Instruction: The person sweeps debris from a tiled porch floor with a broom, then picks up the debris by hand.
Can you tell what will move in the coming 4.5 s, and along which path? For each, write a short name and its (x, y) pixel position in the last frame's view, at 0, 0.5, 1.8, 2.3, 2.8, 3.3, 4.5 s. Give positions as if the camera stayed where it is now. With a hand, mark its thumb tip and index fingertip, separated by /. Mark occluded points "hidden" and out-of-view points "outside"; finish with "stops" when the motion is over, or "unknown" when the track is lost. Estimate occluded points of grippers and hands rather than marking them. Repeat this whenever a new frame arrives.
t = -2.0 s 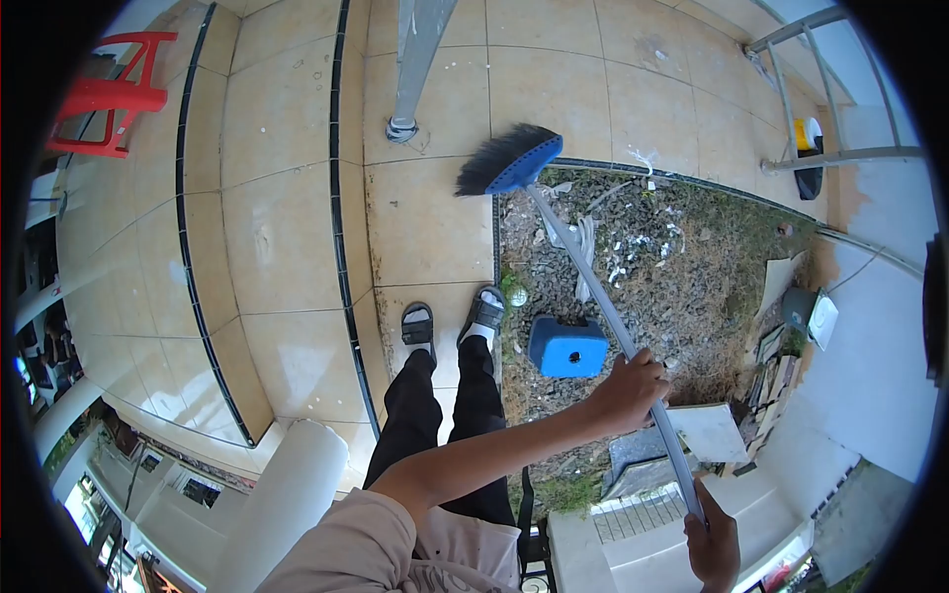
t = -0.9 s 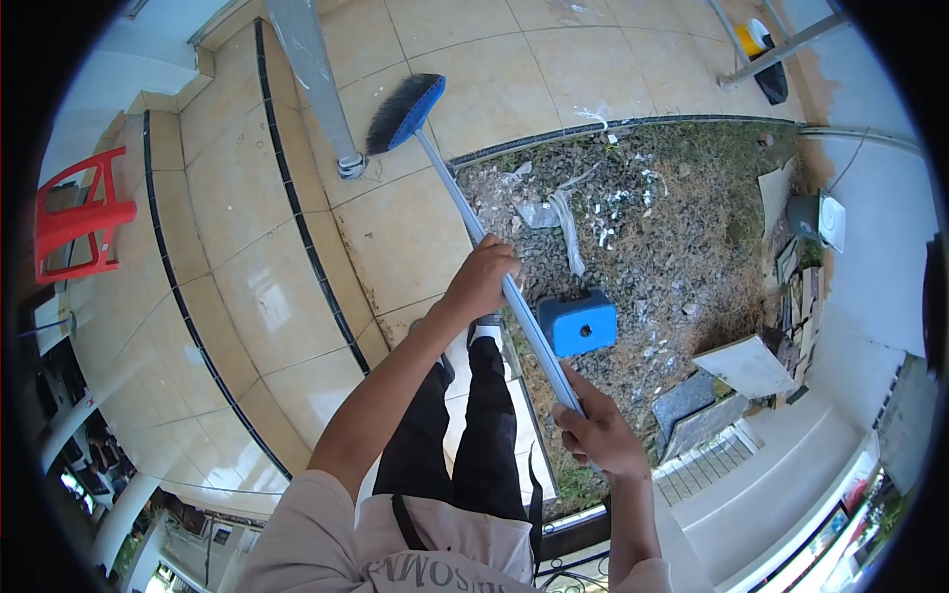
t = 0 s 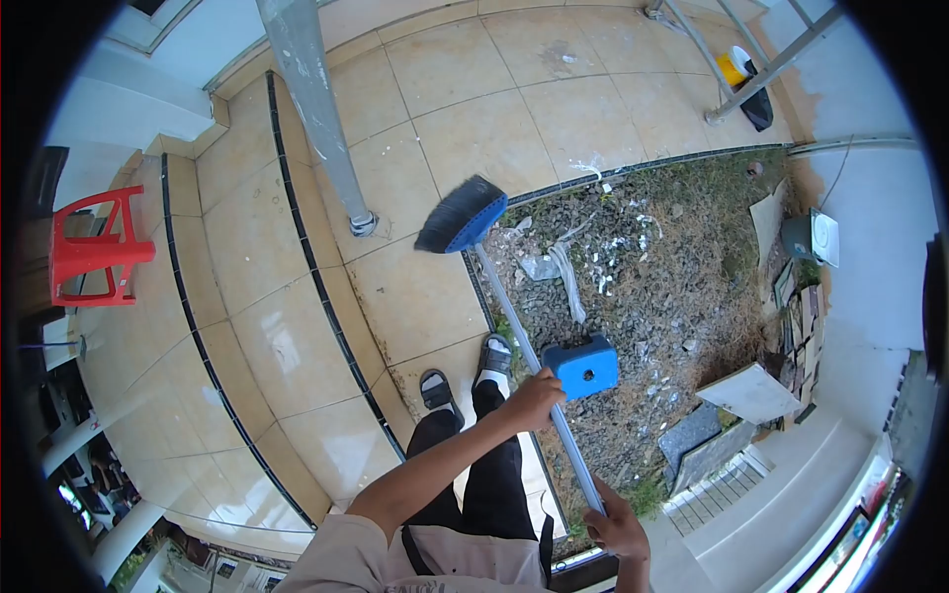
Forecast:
blue broom with black bristles and gray handle: (513, 319) (475, 219) (547, 119) (612, 296) (630, 137) (630, 324) (582, 337)
left hand: (550, 415)/(553, 407) (514, 297)/(524, 282) (558, 192)/(570, 181) (607, 416)/(616, 408) (608, 184)/(620, 170) (605, 437)/(617, 428) (608, 438)/(615, 428)
right hand: (584, 514)/(590, 479) (554, 390)/(552, 374) (567, 195)/(558, 197) (624, 483)/(621, 467) (619, 202)/(616, 201) (612, 501)/(614, 483) (663, 558)/(664, 539)

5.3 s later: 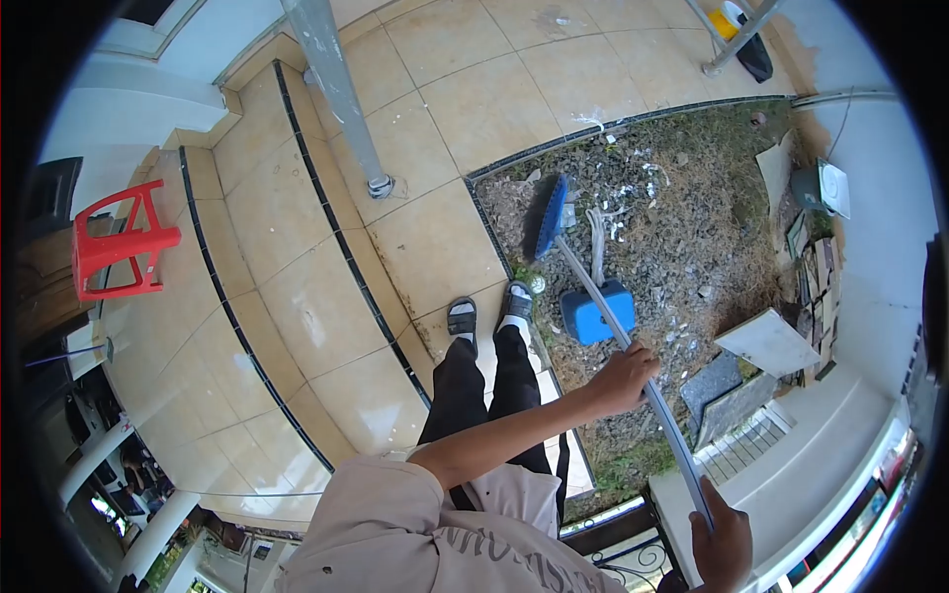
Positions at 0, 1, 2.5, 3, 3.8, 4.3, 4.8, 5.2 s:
blue broom with black bristles and gray handle: (607, 310) (499, 424) (523, 562) (599, 580) outside outside outside outside
left hand: (643, 393)/(646, 380) (537, 432)/(536, 428) (556, 554)/(554, 554) (616, 575)/(616, 573) outside outside/(572, 591) outside outside
right hand: (694, 516)/(704, 476) (576, 546)/(576, 521) outside outside outside outside outside outside

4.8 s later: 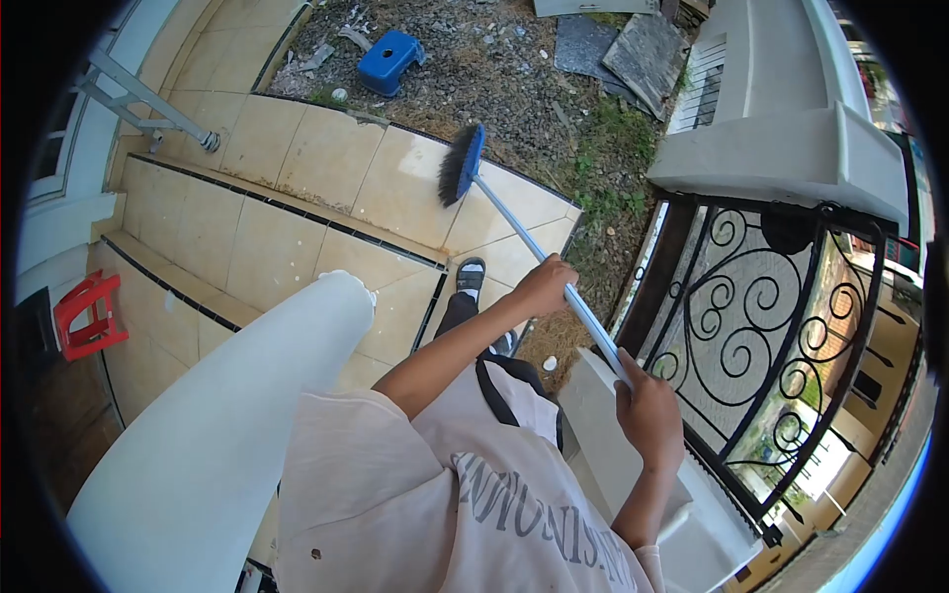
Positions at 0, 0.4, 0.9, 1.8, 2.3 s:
blue broom with black bristles and gray handle: (534, 249) (590, 343) (523, 423) (511, 473) (496, 562)
left hand: (566, 298)/(562, 292) (592, 374)/(590, 369) (531, 431)/(531, 430) (512, 479)/(516, 479) (511, 576)/(514, 579)
right hand: (623, 388)/(622, 356) (603, 443)/(606, 425) (558, 514)/(559, 498) (528, 556)/(531, 540) outside

